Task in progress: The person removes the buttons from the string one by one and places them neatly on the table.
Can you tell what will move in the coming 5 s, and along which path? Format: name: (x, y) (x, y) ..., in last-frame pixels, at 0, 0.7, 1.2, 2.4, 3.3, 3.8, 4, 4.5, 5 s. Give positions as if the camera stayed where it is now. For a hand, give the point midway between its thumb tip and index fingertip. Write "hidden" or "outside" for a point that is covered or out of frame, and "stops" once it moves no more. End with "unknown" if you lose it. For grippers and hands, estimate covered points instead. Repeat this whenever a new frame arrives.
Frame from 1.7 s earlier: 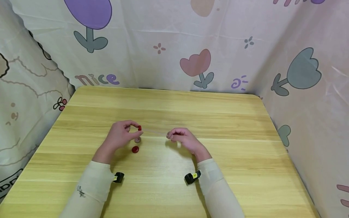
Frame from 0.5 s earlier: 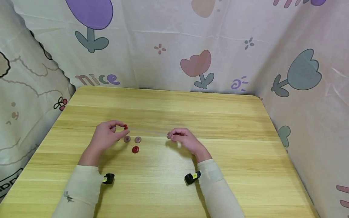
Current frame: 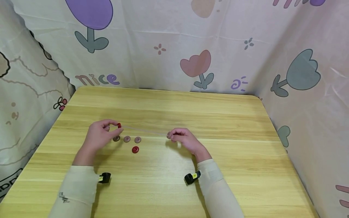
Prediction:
red button: (119, 125) (111, 125) (112, 132) (124, 147) stops
thin string: (147, 131) (150, 137) (149, 137) (150, 137) (149, 137) (149, 137) (150, 137) (151, 137) (157, 139)
left hand: (116, 128) (107, 127) (109, 136) (120, 151) (119, 151) (122, 137) (126, 135) (138, 134) (150, 136)

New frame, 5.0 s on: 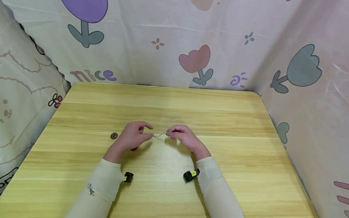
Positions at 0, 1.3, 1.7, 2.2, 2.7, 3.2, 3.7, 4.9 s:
pale pink button: (168, 133) (169, 132) (168, 132) (167, 133) (161, 132) (154, 130) (145, 128) (127, 127)
thin string: (156, 136) (132, 130) (135, 132) (135, 132) (166, 133) (161, 132) (156, 132) (149, 131)
left hand: (149, 133) (159, 134) (164, 134) (165, 135) (159, 135) (150, 133) (141, 132) (124, 129)

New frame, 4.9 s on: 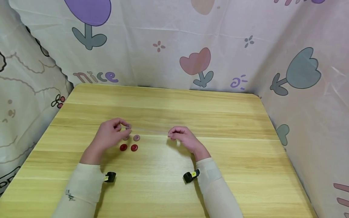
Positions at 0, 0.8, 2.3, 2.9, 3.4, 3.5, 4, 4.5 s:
pale pink button: (128, 127) (119, 128) (104, 138) (111, 144) (112, 146) stops
thin string: (150, 131) (148, 132) (149, 140) stops
left hand: (125, 129) (115, 130) (99, 140) (107, 146) stops

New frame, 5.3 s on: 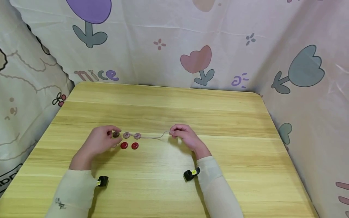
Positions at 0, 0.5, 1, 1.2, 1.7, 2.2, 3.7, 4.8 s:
thin string: (151, 137) (151, 138) (152, 138) (157, 138) (167, 130) (167, 131) (163, 128) hidden
left hand: (116, 137) (130, 128) (143, 129) (148, 131) (161, 133) (161, 133) (156, 128) (162, 135)

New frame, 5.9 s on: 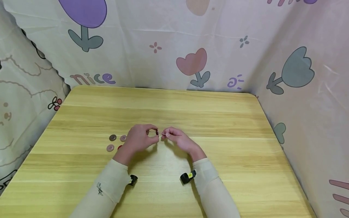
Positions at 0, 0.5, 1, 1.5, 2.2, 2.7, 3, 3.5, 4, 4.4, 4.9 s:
dark maroon button: (157, 132) (147, 130) (139, 128) (130, 127) (118, 128) (111, 128) (108, 129) (99, 129) (101, 132) (109, 141) (119, 151)
thin string: (162, 134) (156, 133) (152, 132) (148, 132) (142, 132) (142, 132) (142, 133) (140, 133) (144, 137) stops
left hand: (154, 134) (143, 132) (135, 131) (127, 129) (114, 130) (107, 130) (104, 131) (93, 131) (96, 134) (105, 144) (114, 154)

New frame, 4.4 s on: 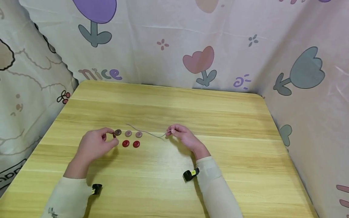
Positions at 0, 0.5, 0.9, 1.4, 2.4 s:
dark maroon button: (115, 136) (123, 145) (129, 151) (132, 154) (133, 154)
left hand: (111, 138) (119, 148) (125, 155) (127, 158) (128, 159)

